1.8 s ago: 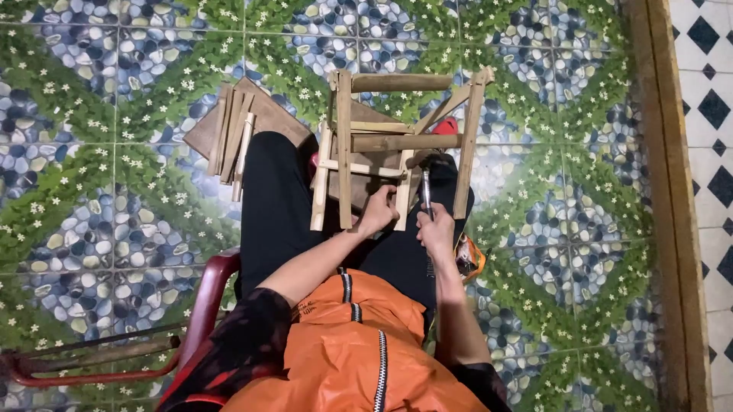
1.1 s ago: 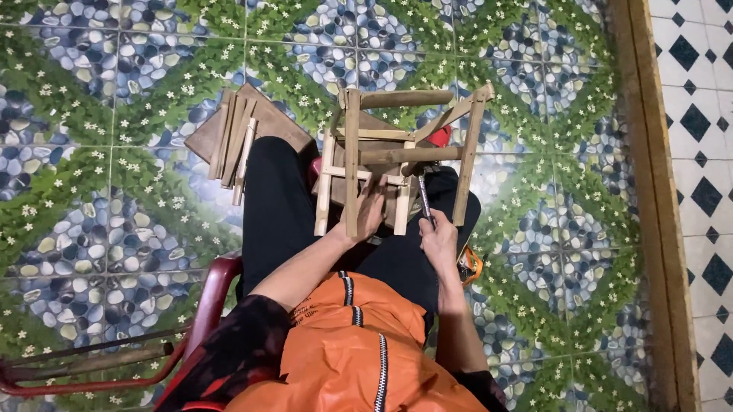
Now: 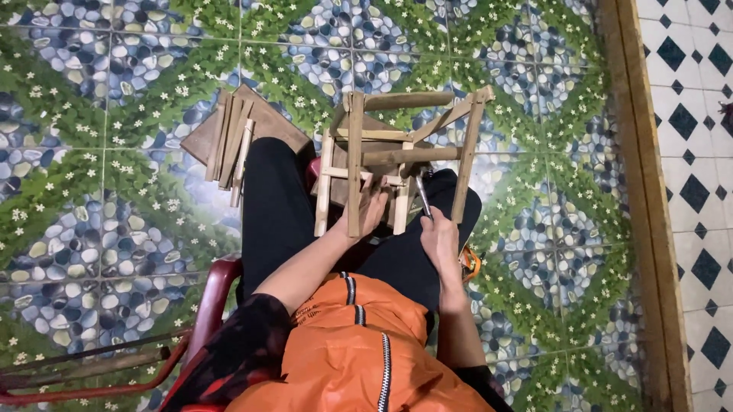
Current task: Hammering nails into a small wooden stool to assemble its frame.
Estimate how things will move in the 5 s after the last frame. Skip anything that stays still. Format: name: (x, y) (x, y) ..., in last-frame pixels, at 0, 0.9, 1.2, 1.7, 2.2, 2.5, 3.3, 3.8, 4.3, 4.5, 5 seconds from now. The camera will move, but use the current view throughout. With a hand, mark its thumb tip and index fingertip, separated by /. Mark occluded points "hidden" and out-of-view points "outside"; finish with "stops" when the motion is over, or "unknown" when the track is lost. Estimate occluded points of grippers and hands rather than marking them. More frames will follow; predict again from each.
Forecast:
small wooden stool frame: (397, 154) (397, 154) (397, 152) (398, 151) (399, 146) (398, 139) (401, 145) stops
left hand: (369, 187)/(378, 178) (365, 183)/(374, 172) (365, 184)/(376, 170) (366, 179)/(379, 170) (383, 223)/(383, 199) (378, 224)/(376, 207) (363, 233)/(364, 215) (372, 224)/(372, 219) (378, 224)/(373, 221) (371, 219)/(370, 216) (366, 215)/(370, 214)

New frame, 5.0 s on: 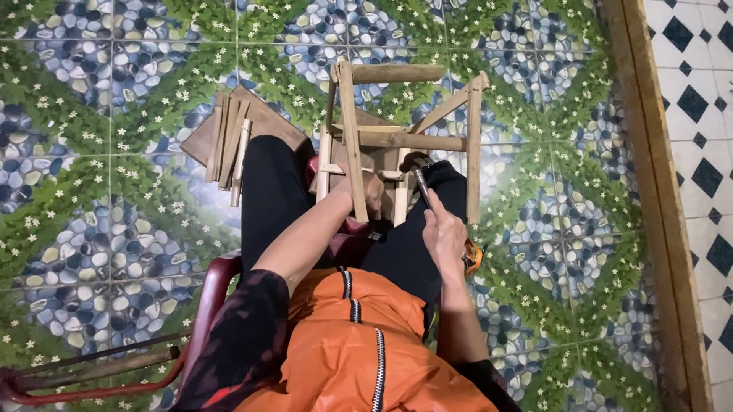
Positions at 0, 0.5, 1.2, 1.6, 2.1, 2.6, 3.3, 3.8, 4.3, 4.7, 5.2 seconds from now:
small wooden stool frame: (399, 141) (400, 139) (399, 141) (397, 141) (394, 144) (392, 143) (391, 144) (388, 141) (388, 140) (388, 141) (388, 116)
left hand: (366, 211)/(370, 210) (365, 216)/(374, 210) (383, 208)/(385, 200) (386, 197)/(385, 189) (382, 189)/(379, 181) (382, 182)/(375, 181) (383, 179)/(381, 174) (379, 174)/(381, 168) (377, 176)/(384, 158) (378, 178)/(384, 160) (379, 168)/(379, 165)
right hand: (426, 213)/(424, 192) (430, 212)/(428, 191) (431, 213)/(431, 192) (420, 213)/(426, 199) (422, 215)/(423, 211) (420, 214)/(421, 209) (420, 214)/(422, 209) (410, 205)/(415, 198) (395, 208)/(414, 195) (390, 209)/(408, 197) (396, 207)/(409, 198)

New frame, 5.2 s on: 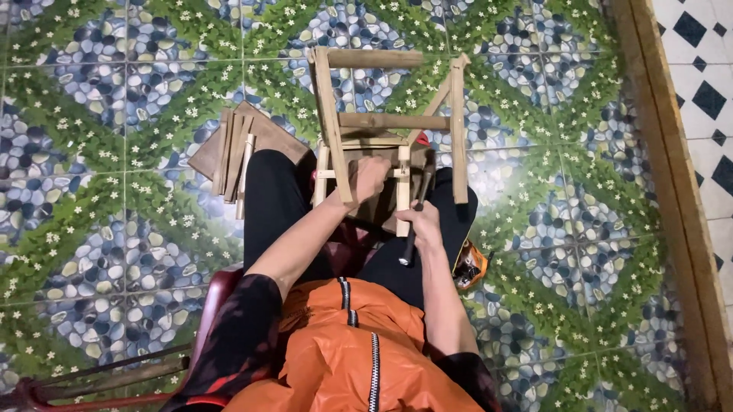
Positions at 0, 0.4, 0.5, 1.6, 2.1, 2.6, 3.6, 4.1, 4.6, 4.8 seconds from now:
small wooden stool frame: (387, 126) (386, 113) (385, 110) (372, 95) (373, 97) (377, 105) (381, 111) (383, 120) (389, 139) (390, 144)
metal claw hammer: (419, 206) (432, 196) (433, 193) (434, 169) (433, 170) (432, 185) (428, 197) (415, 203) stops
left hand: (381, 178)/(380, 175) (381, 173)/(382, 173) (381, 171)/(382, 172) (387, 157)/(387, 148) (391, 155)/(391, 154) (390, 165)/(392, 163) (379, 177)/(382, 173) (376, 179)/(385, 176) (376, 184)/(384, 185) (377, 187)/(383, 187)
right hand: (397, 216)/(410, 207) (408, 201)/(426, 190) (408, 200)/(425, 189) (411, 163)/(422, 164) (414, 171)/(424, 168) (411, 191)/(423, 181) (407, 202)/(421, 193) (393, 214)/(407, 203) (398, 217)/(406, 208) (398, 217)/(405, 208)

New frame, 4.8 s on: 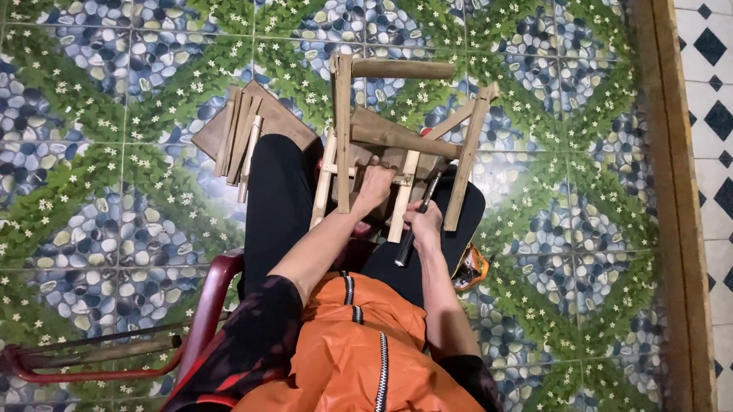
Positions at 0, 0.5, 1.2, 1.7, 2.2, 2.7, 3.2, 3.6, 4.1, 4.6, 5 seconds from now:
metal claw hammer: (425, 201) (417, 198) (420, 191) (427, 193) (425, 205) (426, 208) (413, 222) (426, 211) stops
left hand: (383, 183)/(389, 183) (384, 178)/(395, 173) (392, 173)/(398, 174) (389, 182)/(393, 172) (385, 191)/(396, 174) (386, 194)/(394, 178) (390, 192)/(397, 176) (394, 192)/(402, 174) (391, 193)/(400, 175) (384, 198)/(396, 171) (387, 209)/(396, 172)
right hand: (403, 215)/(411, 207) (394, 213)/(412, 204) (406, 202)/(415, 198) (415, 197)/(420, 198) (414, 220)/(412, 221) (413, 219)/(414, 218) (404, 236)/(410, 225) (421, 228)/(428, 211) (415, 222)/(420, 205) (418, 224)/(422, 206) (421, 220)/(424, 203)

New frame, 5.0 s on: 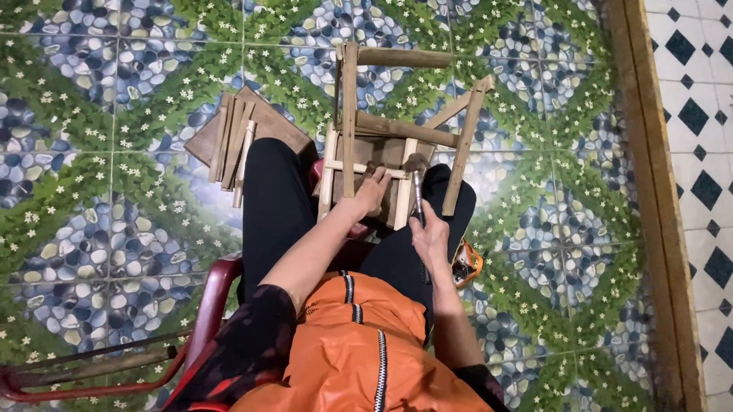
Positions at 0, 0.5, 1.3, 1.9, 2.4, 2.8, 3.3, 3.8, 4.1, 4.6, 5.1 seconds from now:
metal claw hammer: (419, 204) (404, 190) (370, 182) (383, 173) (390, 201) (411, 220) (421, 201) (419, 202) (416, 205) (415, 205) (422, 202)
left hand: (381, 210)/(389, 174) (383, 206)/(390, 172) (397, 195)/(407, 197) (367, 166)/(363, 173) (369, 205)/(366, 203) (366, 199)/(367, 194) (369, 214)/(373, 196) (369, 209)/(367, 196) (368, 216)/(363, 204) (369, 215)/(367, 198) (374, 217)/(380, 180)
right hand: (416, 218)/(418, 201) (390, 210)/(393, 200) (356, 204)/(364, 180) (368, 204)/(375, 181) (381, 227)/(382, 210) (409, 238)/(411, 224) (414, 212)/(414, 200) (413, 217)/(413, 206) (413, 219)/(411, 212) (414, 217)/(414, 211) (416, 214)/(415, 222)

